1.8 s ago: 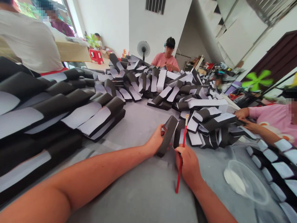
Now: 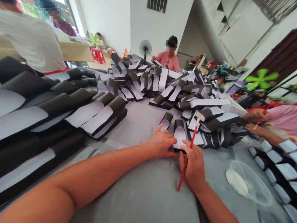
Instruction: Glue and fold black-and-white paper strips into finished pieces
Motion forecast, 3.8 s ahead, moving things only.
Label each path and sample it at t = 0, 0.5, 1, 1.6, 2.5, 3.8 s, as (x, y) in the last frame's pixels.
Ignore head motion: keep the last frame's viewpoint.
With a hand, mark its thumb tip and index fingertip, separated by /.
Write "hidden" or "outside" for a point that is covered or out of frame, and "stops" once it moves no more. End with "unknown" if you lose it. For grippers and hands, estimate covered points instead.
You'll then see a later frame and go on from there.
red glue brush: (189, 154) (190, 155) (191, 153) (190, 153) (184, 156) (183, 154)
right hand: (182, 152)/(179, 147) (183, 153)/(179, 147) (183, 153)/(181, 146) (183, 152)/(180, 146) (179, 152)/(176, 153) (178, 152)/(175, 149)

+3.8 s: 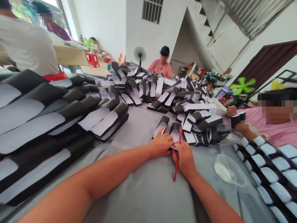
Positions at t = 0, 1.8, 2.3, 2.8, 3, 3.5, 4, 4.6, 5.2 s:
red glue brush: (179, 151) (180, 169) (188, 178) (181, 169) (183, 168) (180, 164) (187, 166) (187, 162) (192, 162)
black-and-white folded paper piece: (161, 126) (161, 126) (161, 126) (161, 126) (161, 126) (161, 126) (161, 126) (163, 126) (168, 135)
black-and-white folded paper piece: (175, 133) (171, 144) (179, 149) (175, 145) (178, 142) (175, 138) (174, 145) (185, 140) (187, 139)
right hand: (175, 149)/(172, 146) (174, 164)/(172, 166) (182, 171)/(179, 172) (175, 162)/(173, 162) (177, 160)/(173, 161) (175, 160)/(172, 157) (175, 165)/(177, 157) (180, 159)/(179, 159) (184, 159)/(182, 156)

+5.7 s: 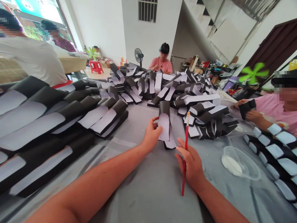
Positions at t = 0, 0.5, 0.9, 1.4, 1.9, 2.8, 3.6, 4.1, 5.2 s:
red glue brush: (186, 154) (179, 156) (183, 155) (184, 154) (192, 171) (210, 151) (206, 150) stops
black-and-white folded paper piece: (170, 139) (169, 135) (176, 135) stops
black-and-white folded paper piece: (164, 121) (155, 118) (157, 121) (158, 121) (159, 123) (164, 127) stops
left hand: (163, 129)/(160, 119) (154, 126)/(152, 118) (157, 126)/(157, 120) (156, 126)/(157, 121) (163, 123)/(161, 124) (169, 126)/(165, 129) stops
right hand: (179, 154)/(174, 148) (176, 152)/(172, 153) (180, 151)/(175, 151) (181, 150)/(176, 149) (185, 164)/(179, 148) (197, 142)/(197, 142) (195, 145)/(197, 144) stops

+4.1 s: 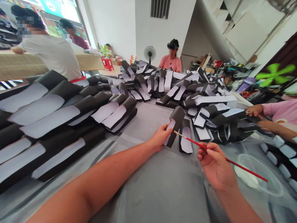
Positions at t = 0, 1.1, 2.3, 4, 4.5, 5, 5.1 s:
red glue brush: (220, 157) (221, 155) (262, 163) (266, 186) stops
black-and-white folded paper piece: (174, 128) (174, 128) (174, 127) hidden (168, 121) (169, 121) (170, 122)
right hand: (206, 149)/(209, 148) (207, 149)/(210, 148) (230, 142)/(236, 141) (275, 178)/(252, 164) (278, 176)/(257, 160) (203, 161)/(196, 151) (190, 156)/(186, 147)

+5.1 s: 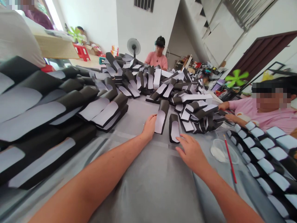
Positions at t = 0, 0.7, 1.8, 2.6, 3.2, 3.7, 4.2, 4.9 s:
black-and-white folded paper piece: (161, 117) (163, 124) (165, 121) (165, 122) (165, 122) (165, 122) (164, 122) (167, 123)
left hand: (155, 117)/(158, 116) (161, 121)/(157, 116) (167, 138)/(168, 128) (167, 139)/(169, 130) (167, 140)/(169, 130) (166, 140)/(169, 131) (166, 140)/(168, 135) (172, 137)/(166, 140)
right hand: (179, 145)/(175, 138) (170, 140)/(169, 135) (170, 139)/(167, 134) (171, 139)/(167, 138) (170, 139)/(166, 137) (170, 139)/(166, 137) (171, 139)/(166, 137) (177, 137)/(171, 138)

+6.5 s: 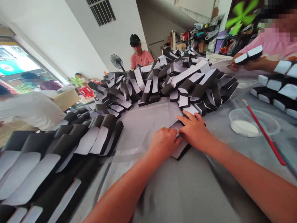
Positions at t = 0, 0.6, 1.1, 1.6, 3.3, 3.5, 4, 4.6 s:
black-and-white folded paper piece: (183, 145) (184, 145) (182, 146) (182, 146) (168, 122) stops
black-and-white folded paper piece: (175, 128) (176, 129) (175, 129) (175, 130) (157, 123) stops
right hand: (183, 131)/(181, 136) (184, 129)/(178, 129) (182, 132)/(180, 135) (183, 131)/(181, 137) (170, 136)/(170, 123) (170, 138)/(169, 125) stops

